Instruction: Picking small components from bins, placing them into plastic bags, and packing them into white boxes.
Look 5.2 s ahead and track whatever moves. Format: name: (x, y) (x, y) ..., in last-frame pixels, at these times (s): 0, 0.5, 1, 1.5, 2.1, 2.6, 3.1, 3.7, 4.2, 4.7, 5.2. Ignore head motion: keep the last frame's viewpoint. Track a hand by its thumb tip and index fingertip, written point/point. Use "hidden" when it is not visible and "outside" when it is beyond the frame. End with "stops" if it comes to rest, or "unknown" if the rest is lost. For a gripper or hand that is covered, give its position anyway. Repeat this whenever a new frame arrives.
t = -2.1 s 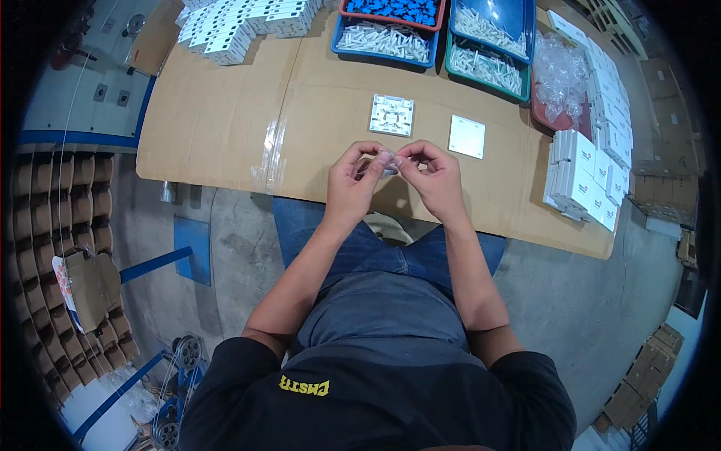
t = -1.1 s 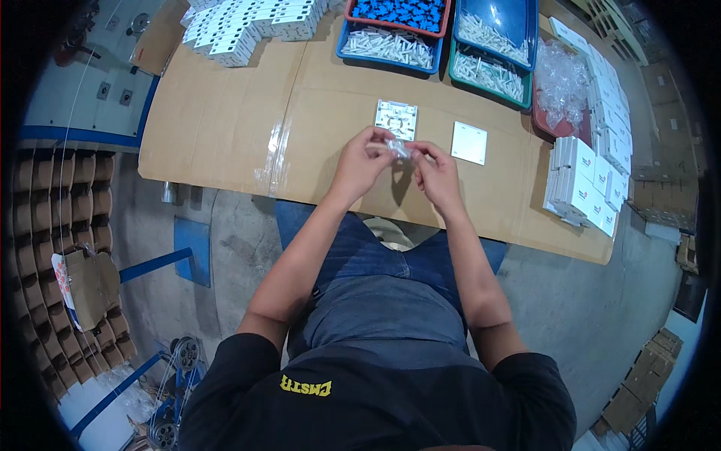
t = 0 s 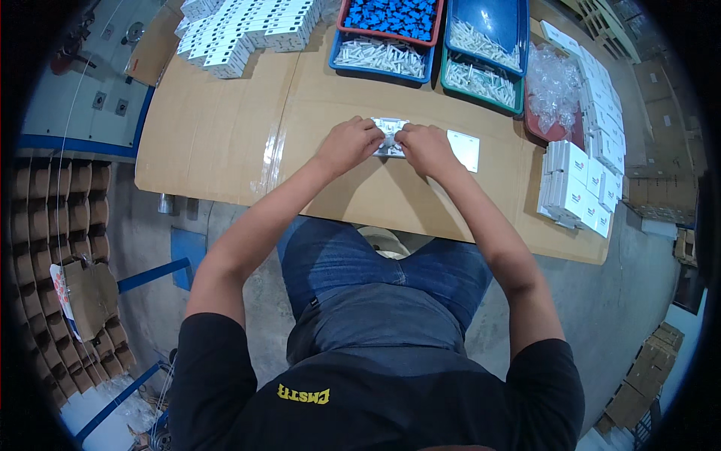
small blue plastic component: hidden hidden hidden hidden hidden hidden hidden hidden (412, 124) (408, 123) (385, 129)
left hand: (379, 142)/(380, 136) (378, 144)/(379, 139) (383, 160)/(383, 144) (381, 160)/(386, 147) (384, 161)/(383, 124) (391, 167)/(380, 119) (391, 168)/(380, 119) (400, 170)/(388, 124) (396, 165)/(382, 120) stops
right hand: (405, 145)/(403, 144) (403, 154)/(405, 150) (407, 160)/(406, 154) (404, 155)/(402, 152) (408, 163)/(409, 155) (416, 144)/(411, 138) (437, 4)/(437, 0) outside (420, 113)/(412, 108) (419, 121)/(415, 119) (384, 137)/(389, 124)

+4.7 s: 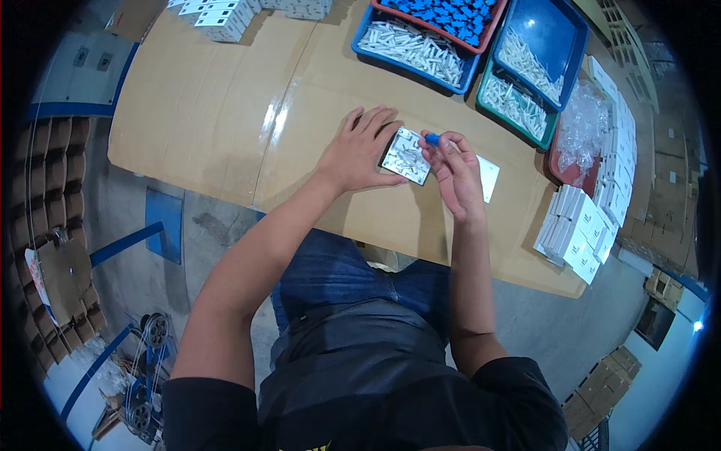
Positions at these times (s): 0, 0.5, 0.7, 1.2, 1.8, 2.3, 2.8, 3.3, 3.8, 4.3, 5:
small clear plastic bag: (406, 158) (406, 158) (406, 158) (406, 158) (406, 158) (406, 158) (403, 199) (413, 217) (413, 218) hidden hidden
white square plastic case base: (407, 156) (402, 157) (401, 156) (401, 155) (402, 153) (409, 153) (406, 199) (415, 218) (414, 218) (398, 219) (398, 227)
white square lid with logo: (487, 178) (487, 178) (487, 178) (487, 178) (487, 178) (474, 176) (502, 197) (490, 207) (501, 235) (434, 245) (419, 241)
small blue plastic component: (431, 139) (402, 137) (402, 137) (402, 136) (403, 136) (401, 132) (422, 178) (435, 203) (437, 204) hidden hidden
left hand: (407, 180)/(399, 122) (406, 179)/(400, 122) (406, 179)/(400, 122) (405, 179)/(399, 123) (404, 177)/(400, 124) (402, 175)/(398, 120) (394, 188)/(421, 165) (423, 237)/(426, 188) (412, 230)/(425, 186) (398, 188)/(427, 193) (395, 187)/(426, 202)
right hand: (444, 140)/(439, 134) (399, 146)/(408, 132) (400, 145)/(406, 132) (402, 145)/(407, 132) (404, 148)/(409, 131) (471, 179)/(490, 177) (512, 200)/(501, 174) (486, 227)/(487, 189) (512, 240)/(502, 185) (419, 257)/(429, 202) (412, 263)/(410, 216)

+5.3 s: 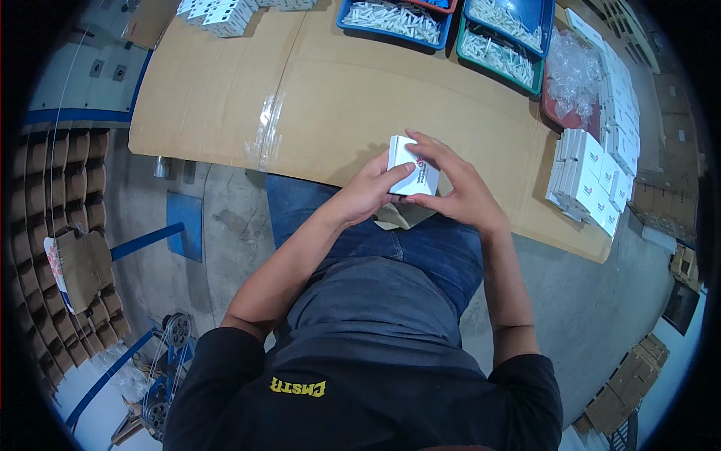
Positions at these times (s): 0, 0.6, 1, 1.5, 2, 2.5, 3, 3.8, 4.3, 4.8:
white square plastic case base: (403, 168) (424, 194) (407, 153) (423, 162) (417, 156) (420, 146) (409, 108) outside outside outside
white square lid with logo: (413, 168) (429, 197) (411, 150) (424, 172) (414, 177) (427, 144) hidden hidden hidden hidden
left hand: (409, 160)/(419, 153) (425, 196)/(433, 190) (405, 161)/(406, 144) (411, 177)/(416, 151) (407, 163)/(409, 149) (405, 150)/(396, 129) (256, 75)/(249, 69) (249, 82)/(236, 72) stops
right hand: (413, 200)/(407, 148) (423, 141)/(424, 155) (439, 148)/(439, 141) (426, 182)/(432, 158) (425, 168)/(426, 154) (406, 161)/(425, 132) (409, 106)/(410, 96) outside outside outside

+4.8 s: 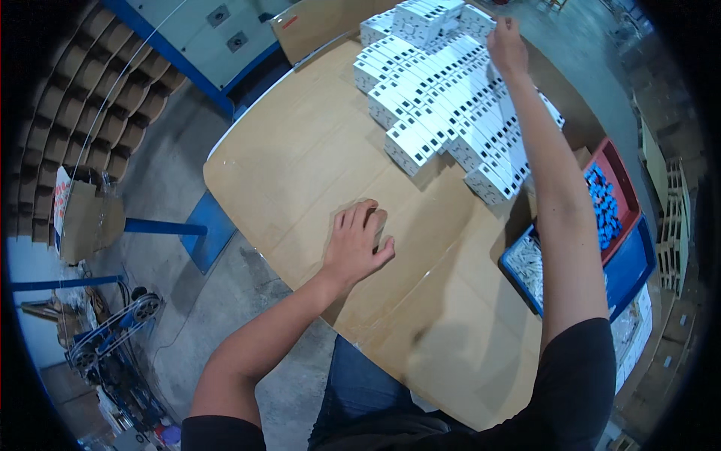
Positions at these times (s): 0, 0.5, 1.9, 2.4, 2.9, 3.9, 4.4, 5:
white square plastic case base: hidden hidden (563, 426) (510, 422) (494, 418) (480, 415) (493, 410) (481, 408)
white square lid with logo: hidden hidden (561, 431) (512, 426) (495, 425) (483, 419) (496, 412) (482, 412)
left hand: (389, 242)/(382, 216) (381, 230)/(381, 206) (480, 384)/(490, 368) (512, 435)/(534, 404) (508, 416)/(523, 392) (494, 401)/(500, 388) (490, 408)/(502, 383) (486, 401)/(490, 396)
right hand: (491, 32)/(494, 20) (465, 318)/(466, 312) (556, 425)/(587, 430) (494, 429)/(530, 424) (472, 431)/(516, 416) (465, 437)/(497, 407) (474, 421)/(508, 397) (466, 426)/(498, 400)

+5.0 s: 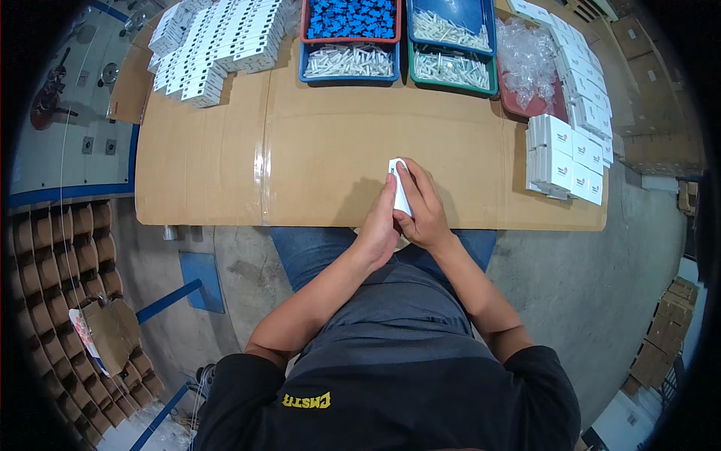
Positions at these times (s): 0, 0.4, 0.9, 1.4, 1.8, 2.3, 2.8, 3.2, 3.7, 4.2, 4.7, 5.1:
white square plastic case base: (395, 187) (394, 187) (379, 189) (390, 198) (380, 185) (379, 184) (376, 182) (376, 196) (378, 201) (378, 198) (375, 189) (378, 199)
white square lid with logo: (402, 191) (400, 190) (391, 188) (401, 196) (388, 184) (387, 183) (384, 182) (387, 196) (387, 201) (388, 197) (384, 189) (395, 189)
left hand: (388, 175)/(411, 176) (388, 177)/(407, 178) (360, 162)/(389, 165) (377, 169)/(404, 176) (374, 169)/(378, 157) (376, 182)/(374, 152) (369, 180)/(372, 151) (357, 167)/(393, 168) (364, 174)/(394, 179) (364, 174)/(391, 174) (371, 181)/(378, 163) (364, 182)/(375, 162)
right hand: (388, 212)/(399, 165) (392, 209)/(398, 169) (380, 219)/(389, 159) (392, 231)/(395, 167) (380, 216)/(389, 161) (381, 217)/(384, 165) (380, 215)/(390, 162) (377, 227)/(379, 173) (382, 224)/(382, 177) (384, 222)/(378, 177) (376, 215)/(382, 167) (398, 198)/(394, 167)

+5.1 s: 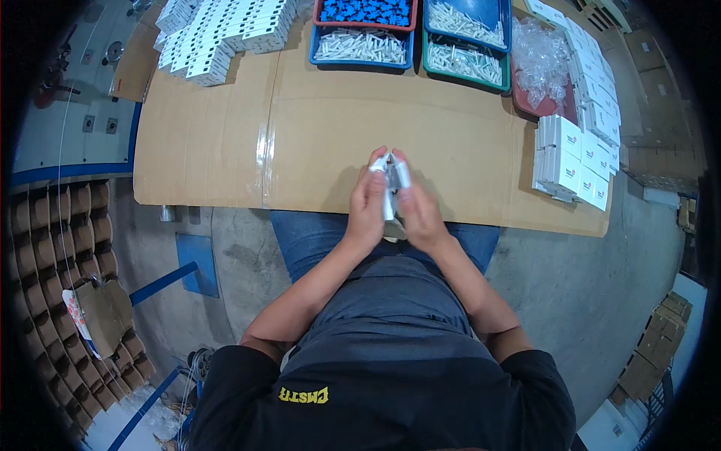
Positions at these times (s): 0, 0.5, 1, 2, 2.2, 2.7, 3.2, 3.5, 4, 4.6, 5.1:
white square plastic case base: (384, 186) (379, 153) (370, 151) (366, 141) (366, 142) (367, 144) (374, 138) stops
white square lid with logo: (402, 177) (441, 153) (430, 147) (442, 144) stops
small clear plastic bag: hidden hidden hidden hidden hidden (556, 39) (567, 65) (456, 149) (403, 150) (392, 162) (392, 157)
left hand: (371, 168)/(383, 149) (386, 163)/(362, 131) (382, 176)/(350, 137) (383, 167)/(347, 126) (383, 169)/(347, 128) (383, 171)/(350, 130) (375, 147)/(356, 122) (452, 133)/(447, 126) (383, 122)/(385, 125) (372, 135)/(374, 139) (370, 141)/(364, 138)
right hand: (405, 186)/(402, 155) (448, 158)/(442, 154) (421, 167)/(430, 147) (540, 63)/(542, 61) (555, 47)/(556, 46) (558, 38)/(558, 38) (561, 61)/(561, 53) (465, 149)/(468, 119) (423, 162)/(416, 155) (408, 159)/(403, 154) (406, 164)/(407, 147)

